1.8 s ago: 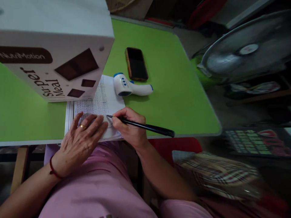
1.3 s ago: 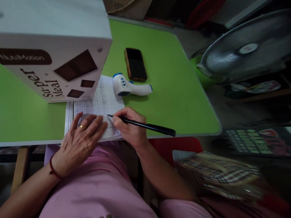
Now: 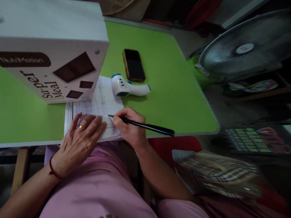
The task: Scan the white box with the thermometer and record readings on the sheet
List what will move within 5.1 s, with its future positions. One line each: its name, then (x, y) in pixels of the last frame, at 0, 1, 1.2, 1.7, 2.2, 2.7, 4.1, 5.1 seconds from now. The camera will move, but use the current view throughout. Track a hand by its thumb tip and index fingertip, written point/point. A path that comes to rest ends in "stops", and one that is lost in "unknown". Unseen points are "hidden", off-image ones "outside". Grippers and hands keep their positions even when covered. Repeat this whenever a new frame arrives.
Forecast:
white Super Meal box: (55, 54) (55, 54) (55, 54) (55, 54) (55, 64) (58, 79) (59, 91) (59, 91)
white and blue infrared thermometer: (128, 88) (128, 88) (128, 88) (128, 88) (128, 88) (122, 87) hidden hidden
black pen: (142, 125) (141, 124) (146, 127) (112, 115) (108, 102) (109, 107) stops
left hand: (97, 134)/(105, 124) (97, 134)/(105, 124) (97, 135)/(106, 125) (85, 135)/(73, 114) (52, 89)/(48, 71) (56, 108)/(56, 92) (51, 117)/(54, 103) (51, 118)/(52, 100)
right hand: (115, 116)/(116, 119) (114, 115)/(114, 118) (118, 114)/(118, 115) (117, 106)/(107, 99) (112, 108)/(107, 104) (124, 95)/(119, 87) (52, 123)/(64, 118) (46, 129)/(61, 123)

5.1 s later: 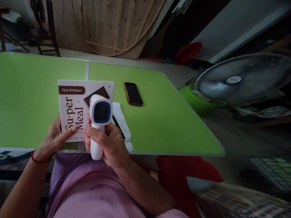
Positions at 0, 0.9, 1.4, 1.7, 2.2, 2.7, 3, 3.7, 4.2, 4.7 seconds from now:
white Super Meal box: (84, 110) (82, 95) (80, 93) (85, 89) stops
white and blue infrared thermometer: (99, 124) (127, 111) (130, 112) stops
black pen: (118, 125) (118, 125) (118, 125) (115, 118) (136, 133) (142, 140) stops
left hand: (79, 127)/(78, 116) (79, 114)/(72, 99) (77, 115)/(61, 96) (108, 154)/(106, 138) (102, 148)/(111, 138) stops
right hand: (85, 130)/(87, 130) (130, 117)/(124, 108) (128, 117)/(122, 112) (117, 121)/(111, 113) (134, 130)/(121, 122) (122, 132)/(121, 131) (119, 132)/(118, 134) stops

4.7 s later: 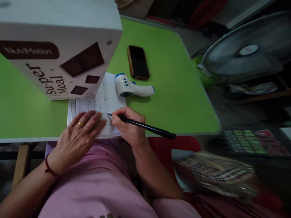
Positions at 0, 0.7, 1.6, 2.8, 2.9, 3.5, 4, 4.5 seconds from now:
white Super Meal box: (62, 48) (62, 48) (62, 48) (62, 48) (62, 48) (62, 48) (60, 59) (65, 90)
white and blue infrared thermometer: (132, 88) (132, 88) (132, 88) (132, 88) (132, 88) (132, 88) (126, 87) (141, 67)
black pen: (142, 125) (143, 126) (145, 125) (148, 127) (147, 127) (114, 112) (112, 108) (112, 108)
left hand: (95, 132)/(105, 122) (94, 133)/(105, 121) (95, 132)/(105, 122) (94, 133)/(105, 122) (94, 133)/(105, 122) (93, 138)/(94, 123) (56, 86)/(47, 67) (44, 97)/(52, 95)
right hand: (114, 115)/(112, 118) (115, 114)/(113, 117) (116, 114)/(116, 117) (119, 112)/(117, 115) (120, 112)/(117, 112) (115, 120)/(112, 116) (126, 96)/(121, 89) (124, 90)/(130, 75)

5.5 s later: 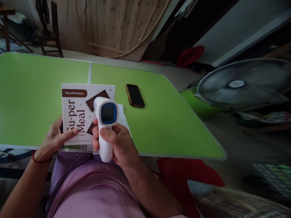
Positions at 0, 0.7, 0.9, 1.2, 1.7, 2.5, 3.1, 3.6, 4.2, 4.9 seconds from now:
white Super Meal box: (86, 113) (86, 113) (86, 113) (88, 115) (78, 105) (89, 91) stops
white and blue infrared thermometer: (106, 125) (104, 125) (104, 126) (144, 113) (128, 113) (134, 114) stops
black pen: (119, 126) (119, 126) (119, 126) (119, 126) (119, 126) (120, 121) (132, 134) (141, 138) stops
left hand: (80, 130)/(78, 122) (80, 130)/(78, 121) (79, 130)/(77, 121) (79, 131)/(77, 119) (79, 125)/(74, 114) unknown
right hand: (98, 128)/(96, 134) (95, 129)/(93, 133) (94, 129)/(92, 133) (129, 125)/(123, 123) (129, 119)/(127, 109) (116, 122)/(114, 117) (128, 135)/(123, 130) (123, 134)/(124, 134) (121, 134)/(120, 137) (122, 134)/(121, 137)

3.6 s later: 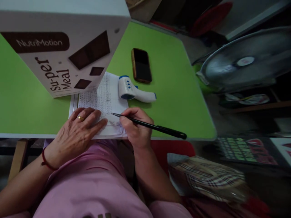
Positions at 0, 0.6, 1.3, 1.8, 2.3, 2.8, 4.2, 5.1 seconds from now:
black pen: (149, 125) (144, 126) (146, 127) (145, 126) (146, 126) (146, 126) (146, 127) (125, 115)
right hand: (119, 117)/(119, 117) (117, 117)/(114, 120) (118, 117)/(116, 120) (118, 118)/(116, 121) (119, 116)/(118, 120) (119, 117)/(118, 121) (120, 116)/(118, 120) (120, 102)/(113, 98)

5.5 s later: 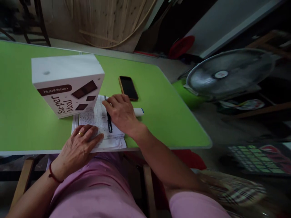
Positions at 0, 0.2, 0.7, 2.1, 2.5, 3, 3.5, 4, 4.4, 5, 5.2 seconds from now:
white Super Meal box: (69, 87) (69, 87) (69, 88) (67, 111) (67, 111) (68, 111) (66, 113) (67, 86) (69, 85) stops
white and blue infrared thermometer: (136, 112) (136, 112) (123, 109) (72, 136) (74, 134) (77, 133) (103, 127) (124, 112) (122, 107) stops
black pen: (109, 116) (105, 118) (105, 117) (105, 117) (105, 117) (105, 117) (105, 117) (105, 117) (105, 117) (131, 127) (136, 130)
left hand: (94, 146)/(103, 136) (98, 151)/(103, 138) (70, 107)/(61, 93) (59, 128)/(60, 121) (60, 128)/(60, 120) (60, 129)/(60, 121) (58, 127)/(56, 118) (68, 105)/(59, 93) unknown
right hand: (107, 106)/(102, 105) (106, 108)/(102, 108) (129, 117)/(123, 109) (74, 138)/(76, 131) (73, 138)/(74, 133) (72, 138)/(74, 133) (96, 137)/(94, 130) (126, 118)/(122, 107) (116, 113)/(109, 112) (116, 120)/(116, 121) (120, 125)/(117, 124)

